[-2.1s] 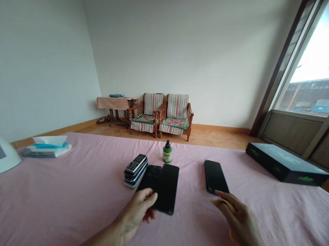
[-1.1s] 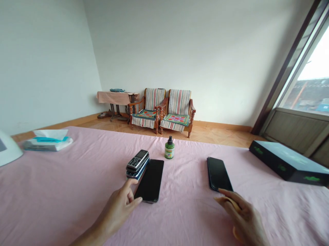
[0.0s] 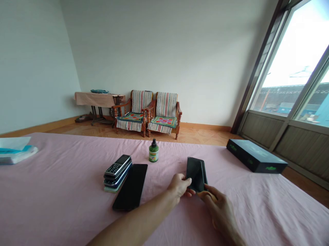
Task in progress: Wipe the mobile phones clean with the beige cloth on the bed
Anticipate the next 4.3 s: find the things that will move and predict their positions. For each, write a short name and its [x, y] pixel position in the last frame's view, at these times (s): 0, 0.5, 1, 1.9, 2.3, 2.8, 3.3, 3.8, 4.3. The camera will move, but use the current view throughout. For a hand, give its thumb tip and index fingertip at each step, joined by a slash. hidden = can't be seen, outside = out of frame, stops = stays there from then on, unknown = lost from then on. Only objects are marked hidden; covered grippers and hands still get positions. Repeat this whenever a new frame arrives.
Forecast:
black smartphone with blue edge: [195, 174] hidden hidden [132, 185] [132, 185] [132, 185] hidden hidden hidden
black smartphone: hidden [198, 173] [198, 173] [198, 173] [198, 173] [187, 174] [133, 187] stops
beige cloth: [208, 196] [208, 198] [207, 199] [214, 201] [212, 201] stops
right hand: [203, 192]/[202, 186] [201, 195]/[201, 188] [201, 196]/[201, 190] [209, 189]/[209, 183] [208, 192]/[206, 185] [204, 194]/[201, 189] [202, 193]/[201, 191] stops

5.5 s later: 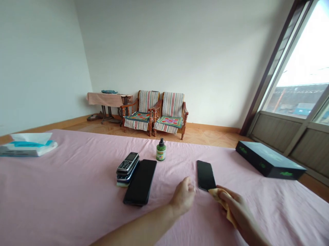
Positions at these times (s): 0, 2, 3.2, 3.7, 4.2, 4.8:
black smartphone: [206, 175] [140, 182] [140, 180] [139, 179] stops
beige cloth: [222, 202] [220, 206] [158, 178] [158, 182] [157, 184] [153, 188]
left hand: [196, 189]/[196, 181] [138, 200]/[134, 183] [131, 195]/[133, 182] [125, 190]/[121, 187] [124, 154]/[132, 160] [129, 159]/[135, 163]
right hand: [218, 192]/[212, 190] [212, 194]/[211, 196] [155, 170]/[155, 177] [155, 174]/[153, 173] [155, 179]/[154, 173] [150, 184]/[145, 185]

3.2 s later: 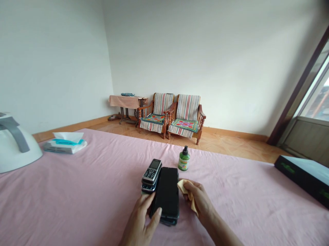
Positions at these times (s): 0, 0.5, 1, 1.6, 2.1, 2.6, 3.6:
beige cloth: [187, 193] [186, 196] [183, 197] [181, 203] [181, 199] [192, 199] [218, 225]
left hand: [159, 208]/[158, 192] [153, 202]/[147, 197] [149, 160]/[156, 167] [153, 165]/[158, 169] [150, 162]/[156, 163] [163, 221]/[173, 204] [213, 214]/[207, 218]
right hand: [183, 182]/[183, 191] [183, 187]/[179, 184] [181, 191]/[178, 183] [178, 197]/[172, 197] [180, 192]/[175, 180] [190, 190]/[188, 196] [215, 207]/[208, 215]

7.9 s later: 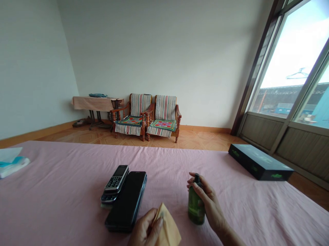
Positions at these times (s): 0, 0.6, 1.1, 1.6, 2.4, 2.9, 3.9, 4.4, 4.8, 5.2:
beige cloth: hidden hidden [169, 221] [175, 191] [171, 189] [166, 187] [162, 185] [161, 185] [160, 183] [160, 181]
green spray bottle: [196, 202] [194, 193] [200, 204] [198, 198] stops
right hand: [196, 184]/[192, 176] [188, 191]/[196, 172] [196, 186]/[199, 170] [191, 191]/[195, 175] [191, 191]/[195, 176] [192, 190]/[195, 177] [193, 188]/[198, 175] [192, 191]/[195, 176] stops

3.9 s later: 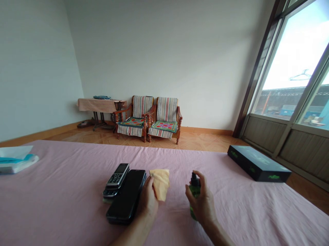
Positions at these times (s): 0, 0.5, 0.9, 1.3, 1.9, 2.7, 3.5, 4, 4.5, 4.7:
beige cloth: [161, 183] [159, 183] [158, 181] [158, 179] [161, 183] [163, 186] [165, 186] [175, 196] [178, 202] [179, 204]
green spray bottle: [195, 195] [193, 195] [193, 195] [194, 195] [194, 194] [174, 162] [168, 159] stops
right hand: [189, 185]/[194, 173] [188, 188]/[191, 174] [187, 189]/[191, 176] [188, 189]/[192, 174] [189, 190]/[195, 172] [169, 163]/[175, 155] [175, 165]/[176, 165] [181, 187]/[173, 183] [182, 190]/[175, 188] [182, 190]/[176, 190]

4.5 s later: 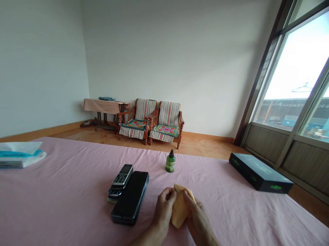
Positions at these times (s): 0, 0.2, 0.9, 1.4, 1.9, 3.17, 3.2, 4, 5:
black smartphone: [131, 195] [131, 195] [131, 195] [135, 193] [134, 195] [166, 221] [167, 220] [171, 218] [170, 220]
beige cloth: [181, 205] [182, 207] [184, 208] [182, 212] [183, 213] [185, 212] [185, 212] [172, 190] [172, 198]
left hand: [180, 191]/[178, 196] [181, 192]/[179, 197] [144, 227]/[151, 224] [133, 210]/[128, 193] [131, 212]/[125, 193] outside/[165, 237] outside/[166, 238] outside/[168, 233] outside/[167, 235]
right hand: [185, 193]/[178, 191] [185, 193]/[179, 193] [185, 195]/[181, 194] [182, 197]/[178, 199] [181, 197]/[178, 200] [183, 197]/[180, 198] [183, 197]/[181, 198] [173, 189]/[170, 195] [174, 196]/[167, 197]

